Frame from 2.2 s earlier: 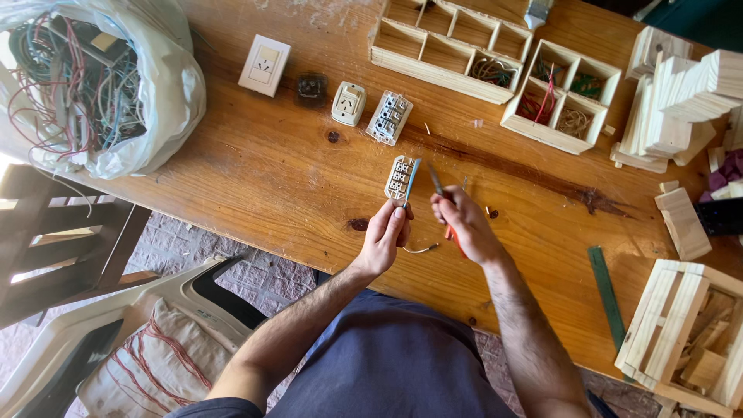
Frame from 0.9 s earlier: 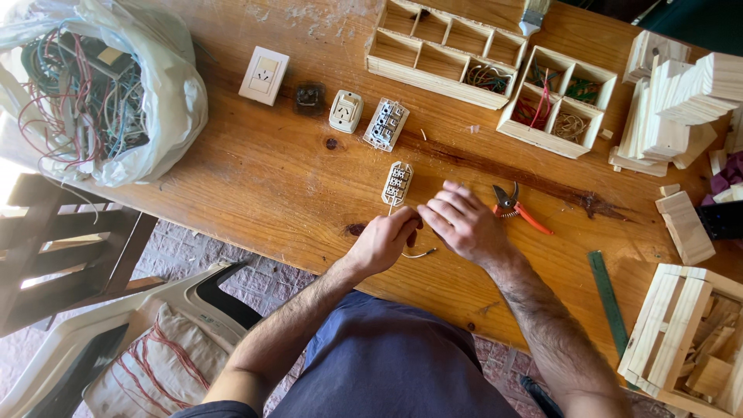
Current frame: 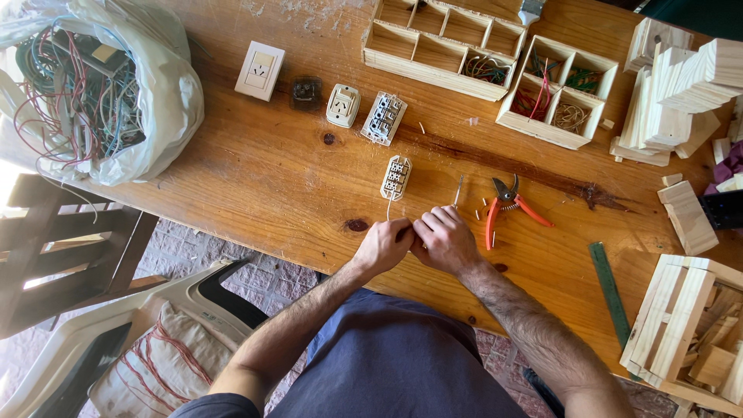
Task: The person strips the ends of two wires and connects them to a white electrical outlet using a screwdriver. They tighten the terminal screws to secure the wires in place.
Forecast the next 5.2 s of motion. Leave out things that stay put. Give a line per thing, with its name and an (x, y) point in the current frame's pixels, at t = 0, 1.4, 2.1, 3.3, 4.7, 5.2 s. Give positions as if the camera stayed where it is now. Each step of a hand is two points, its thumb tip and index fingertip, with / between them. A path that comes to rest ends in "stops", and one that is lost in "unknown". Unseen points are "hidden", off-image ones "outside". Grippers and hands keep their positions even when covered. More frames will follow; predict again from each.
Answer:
short blue wire with bare copper end: hidden (417, 239) (403, 231) (377, 214) (355, 185) (355, 185)
short white wire: (388, 212) (388, 212) (388, 212) (388, 212) (388, 231) (390, 220)
left hand: (411, 231)/(409, 237) (408, 245)/(398, 252) (396, 236)/(389, 243) (370, 216)/(368, 226) (444, 247)/(451, 228) (419, 245)/(419, 248)
right hand: (416, 233)/(423, 236) (432, 235)/(445, 236) (430, 228)/(427, 202) (477, 198)/(484, 200) (447, 229)/(449, 242) (476, 228)/(478, 241)

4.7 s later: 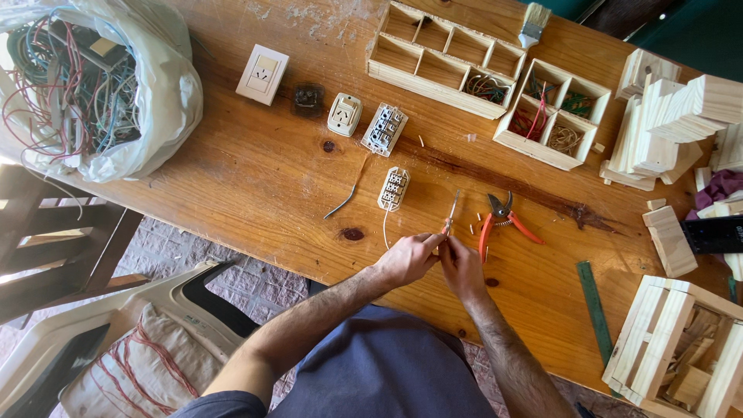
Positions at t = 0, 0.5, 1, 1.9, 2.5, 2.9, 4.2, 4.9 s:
short white wire: (387, 242) (386, 229) (392, 253) (395, 255) (401, 261) (403, 260) (396, 255) (389, 248)
left hand: (438, 258)/(446, 240) (413, 255)/(413, 258) (379, 240)/(376, 238) (393, 226)/(389, 234) (421, 243)/(418, 241) (427, 242)/(423, 250) (394, 212)/(383, 231) (345, 198)/(349, 211)
right hand: (442, 241)/(443, 254) (471, 241)/(471, 254) (483, 236)/(474, 222) (427, 240)/(427, 238) (439, 240)/(438, 227) (438, 225)/(435, 207) (399, 221)/(402, 216) (376, 179)/(373, 175)

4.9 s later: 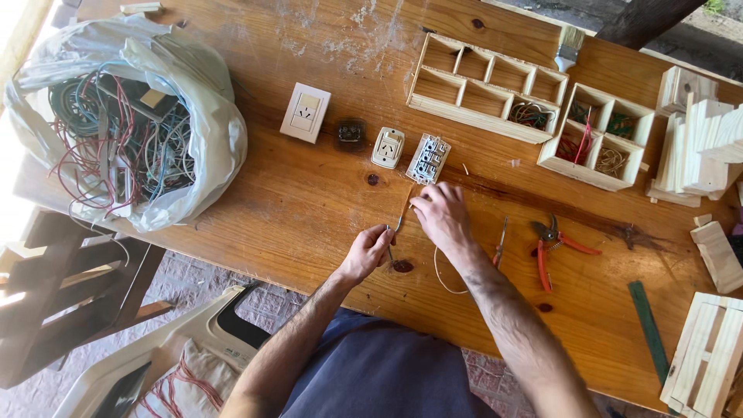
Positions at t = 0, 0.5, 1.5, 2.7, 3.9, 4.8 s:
left hand: (392, 230)/(396, 243) (393, 215)/(399, 228) (457, 159)/(459, 174) (516, 120)/(512, 119) (500, 131)/(502, 129) (412, 221)/(408, 214)
right hand: (418, 208)/(415, 204) (446, 184)/(448, 178) (450, 180)/(454, 178) (535, 125)/(533, 122) (524, 147)/(527, 139) (490, 235)/(490, 231)

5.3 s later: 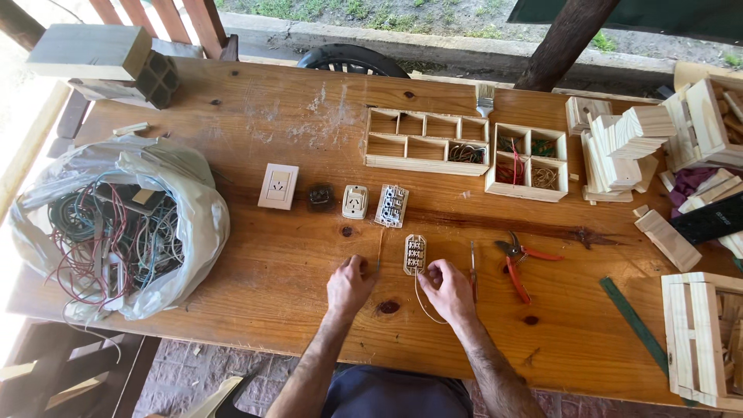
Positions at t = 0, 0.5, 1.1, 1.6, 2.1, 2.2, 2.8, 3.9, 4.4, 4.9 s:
short blue wire with bare copper end: (378, 258) (387, 262) (399, 267) (406, 265) (402, 271) (402, 271) (400, 274) (402, 274) (416, 264) (422, 266)
left hand: (379, 277)/(367, 266) (382, 270)/(377, 271) (396, 278)/(397, 270) (402, 277)/(404, 270) (406, 270)/(402, 265) (405, 270)/(402, 265) (404, 268)/(401, 264) (388, 249)/(385, 251) (392, 248)/(393, 252) (399, 251)/(398, 255)
right hand: (419, 278)/(428, 270) (407, 278)/(407, 276) (400, 268)/(400, 264) (415, 258)/(415, 257) (406, 259)/(406, 257) (405, 258)/(405, 256) (405, 260)/(404, 255) (399, 282)/(393, 271) (414, 264)/(413, 259) (425, 260)/(424, 270)

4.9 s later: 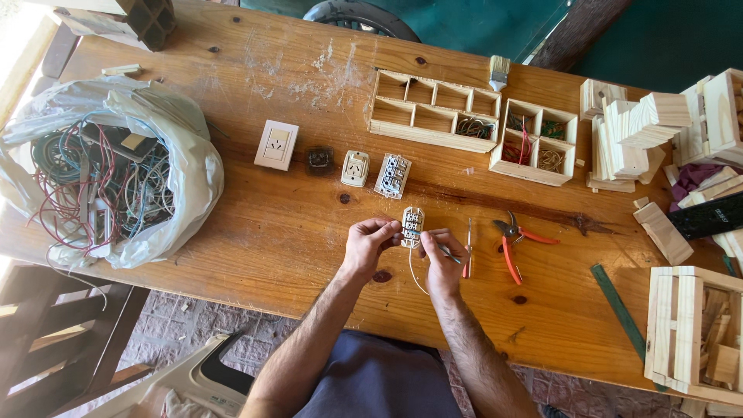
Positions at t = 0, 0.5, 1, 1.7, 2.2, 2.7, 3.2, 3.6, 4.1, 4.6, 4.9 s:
short blue wire with bare copper end: (420, 239) (420, 238) (413, 229) (404, 228) (406, 226) (408, 228) stops
left hand: (398, 222)/(396, 227) (396, 219)/(395, 224) (388, 215)/(387, 218) (383, 215)/(382, 218) (382, 214)/(381, 216) (382, 212)/(381, 215) stops
right hand: (424, 232)/(422, 243) (427, 227)/(424, 246) (406, 244)/(411, 242) (406, 228)/(408, 227) (411, 226)/(414, 223) (409, 233)/(413, 225) (415, 231)/(418, 229) (416, 230)/(424, 231) (420, 226)/(424, 222) (417, 229)/(424, 229) (418, 233)/(430, 232)

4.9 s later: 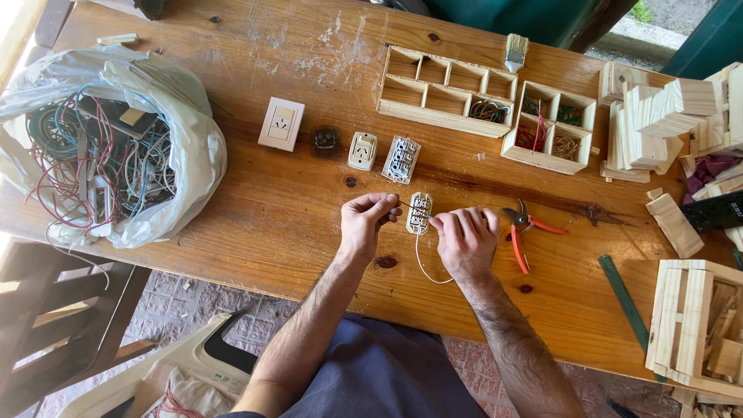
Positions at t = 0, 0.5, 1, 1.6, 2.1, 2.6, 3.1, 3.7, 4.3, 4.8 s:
short blue wire with bare copper end: (423, 214) (422, 216) (421, 215) (419, 214) (424, 215) (425, 215) (422, 217) (438, 215) (452, 249) (451, 258)
short white wire: (424, 272) (424, 272) (424, 272) (424, 272) (424, 272) (424, 272) (424, 272) (424, 272) (424, 272) (444, 254)
left hand: (395, 195)/(394, 197) (393, 196)/(393, 196) (392, 195)/(392, 195) (391, 194)/(391, 196) (395, 195)/(395, 197) (396, 198)/(397, 202) (389, 194)/(389, 198) (396, 195)/(400, 191) (410, 220)/(432, 206) (411, 226)/(420, 210)
right hand: (429, 220)/(440, 220) (422, 226)/(433, 216) (428, 217)/(434, 216) (422, 221)/(432, 212) (431, 217)/(434, 215) (434, 219)/(437, 219) (429, 224)/(435, 221) (445, 220)/(447, 220) (455, 254)/(457, 251) (451, 260)/(454, 257)

